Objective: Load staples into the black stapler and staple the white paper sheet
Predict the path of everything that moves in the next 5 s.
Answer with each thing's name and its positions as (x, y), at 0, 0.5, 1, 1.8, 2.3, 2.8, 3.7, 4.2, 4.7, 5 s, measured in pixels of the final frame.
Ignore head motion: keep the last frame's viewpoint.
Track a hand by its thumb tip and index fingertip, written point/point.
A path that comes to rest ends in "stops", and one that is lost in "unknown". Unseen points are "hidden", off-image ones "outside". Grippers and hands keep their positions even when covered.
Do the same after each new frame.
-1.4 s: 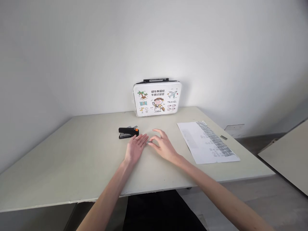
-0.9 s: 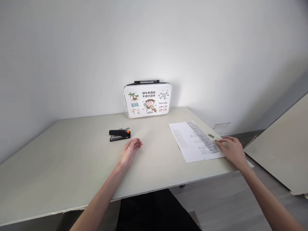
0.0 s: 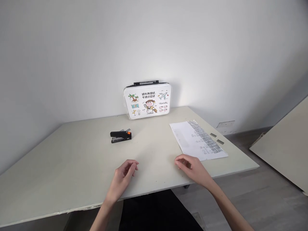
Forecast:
black stapler with orange button: (121, 136) (121, 136) (121, 136) (121, 136) (121, 136) (121, 136) (121, 136) (122, 136) (126, 132) (159, 146)
white printed paper sheet: (196, 140) (196, 140) (196, 140) (194, 141) (175, 155) (144, 179) (113, 179) (119, 172) stops
left hand: (137, 164)/(138, 167) (136, 163)/(138, 167) (136, 165)/(137, 168) (135, 166)/(137, 169) (135, 166)/(137, 168) (136, 174)/(137, 162) (113, 162)/(114, 154) (121, 136)/(120, 131) (125, 133)/(123, 130) (158, 148)/(156, 143)
right hand: (177, 161)/(176, 165) (178, 161)/(177, 165) (178, 161)/(177, 165) (197, 156)/(197, 146) (180, 173)/(178, 159) (176, 176)/(171, 163) (191, 152)/(189, 154) stops

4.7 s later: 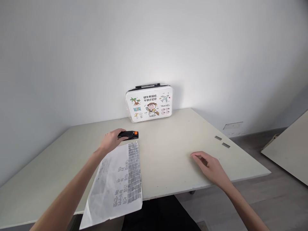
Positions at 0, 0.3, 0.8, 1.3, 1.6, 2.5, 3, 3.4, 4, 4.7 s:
black stapler with orange button: (128, 135) (161, 150) (183, 160) stops
silver staple strip: (130, 133) (130, 133) (130, 133) (130, 133) (130, 133) (138, 133) (157, 156) (160, 163) (162, 164) (164, 165)
left hand: (127, 136)/(126, 133) (159, 152)/(157, 147) (184, 165)/(181, 158) (175, 167)/(170, 166) (165, 170)/(161, 167) (138, 134)/(137, 135) (158, 158)/(160, 156) (163, 164)/(163, 164) (165, 166)/(165, 165) (165, 167)/(165, 167)

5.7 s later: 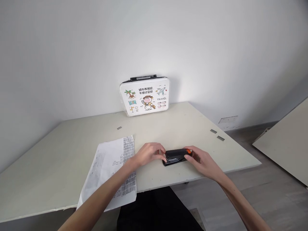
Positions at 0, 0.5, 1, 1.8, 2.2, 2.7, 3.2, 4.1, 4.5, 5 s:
black stapler with orange button: (177, 156) (177, 156) (176, 158) (177, 159) (173, 160) stops
white printed paper sheet: (111, 169) (113, 169) (123, 168) (132, 159) (135, 156) stops
left hand: (169, 162)/(165, 157) (137, 183)/(139, 161) (147, 190)/(142, 159) (168, 172)/(166, 156) (169, 171)/(167, 155) (170, 171)/(169, 154) (170, 171)/(169, 154) (171, 171)/(169, 155) (171, 171)/(167, 152) (169, 172)/(163, 148)
right hand: (187, 155)/(183, 151) (185, 156)/(182, 151) (185, 158)/(182, 154) (182, 147)/(179, 146) (164, 144)/(163, 149) (162, 148)/(159, 149) (161, 149)/(158, 149) (162, 150)/(159, 149) (164, 151)/(159, 146) (166, 147)/(161, 149)

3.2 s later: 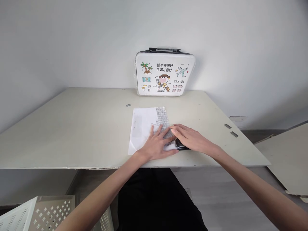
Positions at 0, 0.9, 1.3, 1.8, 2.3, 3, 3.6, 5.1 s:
black stapler with orange button: (181, 144) (181, 145) (180, 146) (182, 143) (193, 141) (204, 131) (203, 130) (164, 140)
white printed paper sheet: (150, 130) (150, 131) (150, 131) (149, 131) (151, 130) (182, 128) (208, 123) (208, 123)
left hand: (178, 152)/(178, 137) (179, 153)/(178, 139) (179, 153)/(176, 135) (177, 153)/(172, 131) (150, 145)/(150, 127) (170, 144)/(166, 129) (174, 136)/(173, 124) (136, 132)/(134, 126)
right hand: (174, 130)/(168, 130) (174, 131)/(168, 131) (175, 133)/(168, 128) (180, 129)/(172, 131) (193, 144)/(194, 139) (205, 133)/(206, 131) (205, 133)/(205, 130) (179, 135)/(170, 132)

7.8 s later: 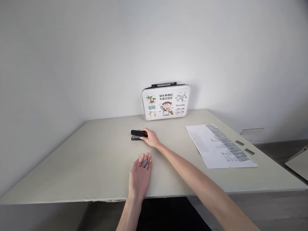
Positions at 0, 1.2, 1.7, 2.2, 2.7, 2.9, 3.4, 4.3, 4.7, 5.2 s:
white printed paper sheet: (218, 146) (218, 146) (218, 146) (218, 146) (218, 146) (218, 146) (218, 146) (220, 142) (197, 158) (176, 164)
silver staple strip: (145, 163) (210, 140) (249, 143) (258, 146) stops
left hand: (140, 159)/(143, 154) (147, 156)/(150, 150) (146, 157)/(149, 152) (146, 157)/(149, 152) (145, 158)/(147, 154) (145, 158)/(147, 153) (144, 158)/(146, 153) (144, 158)/(146, 153) (156, 158)/(159, 157) (177, 159)/(176, 152)
right hand: (141, 137)/(141, 132) (210, 142)/(209, 141) (253, 146)/(251, 144) (247, 157)/(242, 156) (211, 167)/(206, 170) (212, 166)/(208, 171) (211, 166)/(207, 170) (216, 170)/(211, 158) (194, 204)/(186, 180) (193, 193)/(186, 173)

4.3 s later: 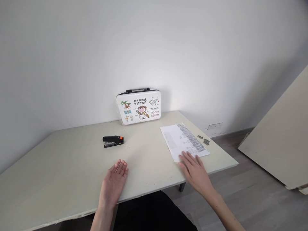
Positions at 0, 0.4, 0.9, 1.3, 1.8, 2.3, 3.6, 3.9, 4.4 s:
black stapler with orange button: (113, 141) (113, 141) (113, 141) (113, 141) (113, 141) (113, 141) (122, 137) (152, 151) (164, 156)
white printed paper sheet: (183, 141) (162, 158) (146, 166) (124, 182) (107, 185) (107, 180) (102, 179) stops
left hand: (117, 167)/(119, 161) (128, 165)/(132, 163) (150, 162)/(150, 155) (141, 168)/(141, 155) (125, 169)/(127, 156) (126, 157)/(124, 147) (119, 138)/(118, 136) (152, 152)/(149, 149) (163, 162)/(159, 154)
right hand: (181, 165)/(178, 156) (160, 200)/(154, 180) (161, 191)/(156, 173) (168, 177)/(164, 164) (177, 155)/(176, 149) (176, 154)/(174, 148) (177, 156)/(175, 152) (176, 155)/(174, 151) (175, 149)/(170, 152)

